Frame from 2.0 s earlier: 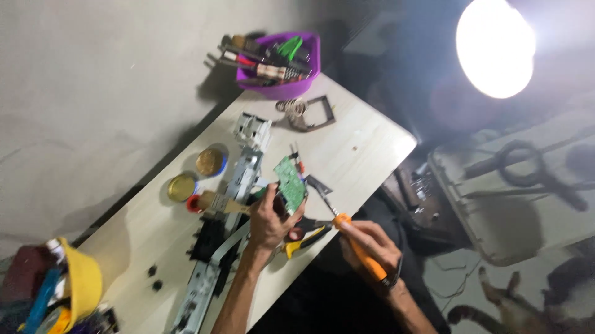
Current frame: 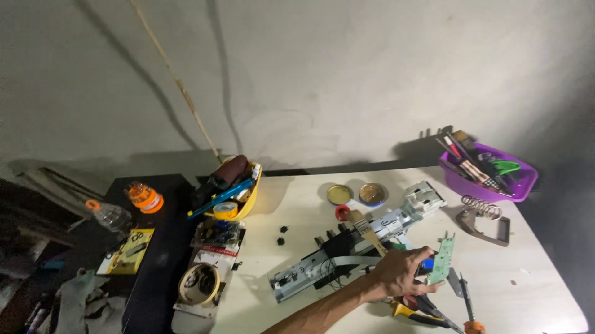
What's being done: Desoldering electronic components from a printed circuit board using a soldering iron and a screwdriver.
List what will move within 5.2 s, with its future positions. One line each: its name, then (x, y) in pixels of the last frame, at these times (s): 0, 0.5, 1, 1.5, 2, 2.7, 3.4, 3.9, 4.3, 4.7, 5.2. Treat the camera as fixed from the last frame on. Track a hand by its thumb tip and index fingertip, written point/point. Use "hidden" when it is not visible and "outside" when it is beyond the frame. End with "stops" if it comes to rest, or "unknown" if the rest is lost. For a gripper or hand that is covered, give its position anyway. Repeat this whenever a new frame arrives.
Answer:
green circuit board: (442, 260) (457, 262) (460, 262) (458, 267) (459, 263) (455, 259) stops
left hand: (440, 287)/(434, 256) (453, 293)/(448, 256) (457, 291)/(451, 258) (458, 291)/(448, 265) (461, 284)/(450, 262) stops

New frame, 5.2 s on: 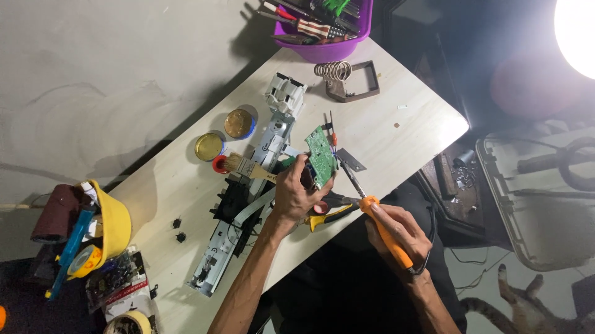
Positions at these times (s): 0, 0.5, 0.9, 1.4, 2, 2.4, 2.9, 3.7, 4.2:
orange soldering iron: (380, 224) (380, 226) (379, 225) (379, 225) (378, 224) (378, 224) (390, 219) (422, 192) (413, 160)
right hand: (371, 223)/(371, 210) (370, 227)/(372, 213) (370, 228)/(371, 211) (369, 225)/(370, 210) (368, 225)/(369, 211) (371, 225)/(369, 211) (380, 218)/(386, 203) (426, 189)/(413, 179) (425, 152)/(403, 154)

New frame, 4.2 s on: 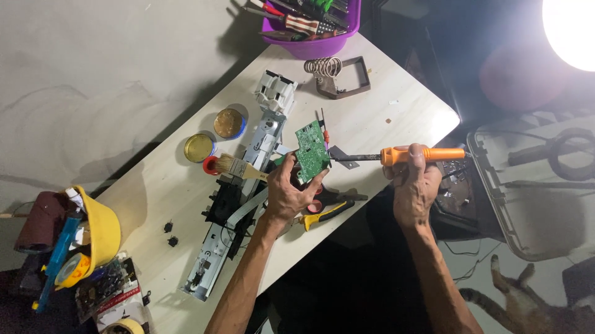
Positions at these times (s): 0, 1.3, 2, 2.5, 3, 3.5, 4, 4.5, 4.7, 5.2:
orange soldering iron: (405, 156) (406, 155) (416, 169) (390, 201) (385, 199) (385, 198) (385, 198) (383, 200) (382, 200) (392, 191)
left hand: (326, 171)/(304, 160) (325, 172)/(306, 161) (326, 173)/(309, 161) (328, 169)/(313, 159) (329, 171)/(316, 161) (329, 172)/(315, 163) (329, 171)/(316, 161) (331, 174)/(317, 158) (329, 174)/(315, 158) (329, 176)/(310, 160)
right hand: (416, 148)/(395, 151) (415, 146)/(395, 149) (426, 164)/(409, 161) (381, 199)/(384, 191) (377, 197)/(382, 189) (377, 197)/(382, 187) (377, 197)/(381, 187) (372, 199)/(379, 190) (373, 198)/(380, 190) (389, 187)/(389, 180)

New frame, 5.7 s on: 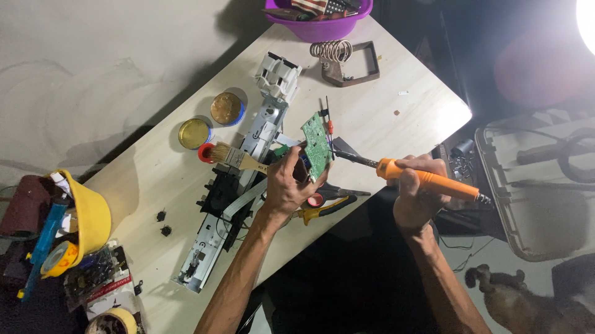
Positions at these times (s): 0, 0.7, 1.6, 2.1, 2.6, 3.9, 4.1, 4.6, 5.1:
green circuit board: (316, 147) (316, 144) (317, 140) (317, 139) (310, 135) (313, 143) stops
orange soldering iron: (406, 173) (410, 168) (412, 169) (412, 167) (429, 164) (420, 164) (424, 161) (418, 162) (411, 164)
right hand: (410, 169)/(404, 169) (418, 167)/(406, 161) (417, 168)/(412, 162) (419, 162)/(407, 157) (446, 160)/(426, 151) (431, 163)/(415, 154) (438, 159)/(422, 146) (430, 159)/(414, 150) (416, 159)/(403, 149)

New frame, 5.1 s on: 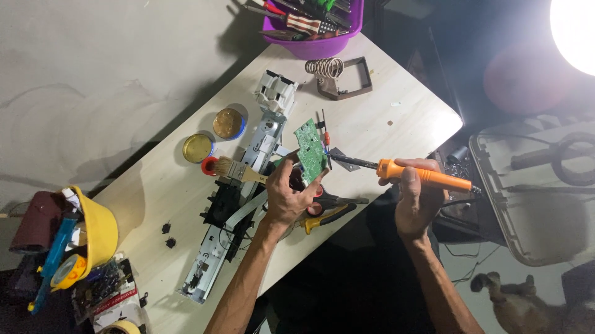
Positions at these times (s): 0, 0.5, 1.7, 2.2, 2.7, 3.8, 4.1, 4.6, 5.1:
right hand: (408, 166)/(396, 157) (416, 165)/(402, 156) (421, 163)/(408, 156) (417, 165)/(402, 159) (414, 166)/(398, 158) (417, 164)/(398, 157) (418, 163)/(399, 158) stops

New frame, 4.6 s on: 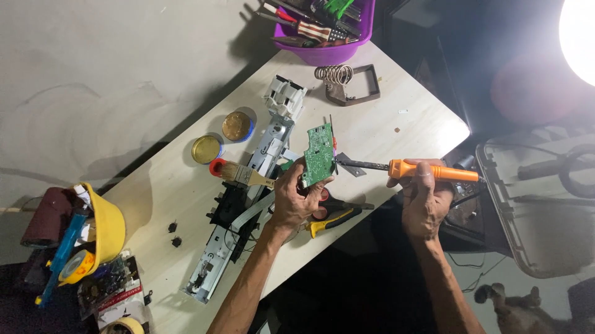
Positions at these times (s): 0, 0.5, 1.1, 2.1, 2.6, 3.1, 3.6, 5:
right hand: (424, 169)/(407, 163) (424, 165)/(405, 160) (423, 155)/(405, 156) (425, 153)/(407, 155) (423, 152)/(404, 154) (421, 150)/(403, 153) (419, 149)/(403, 152) (423, 154)/(406, 154)

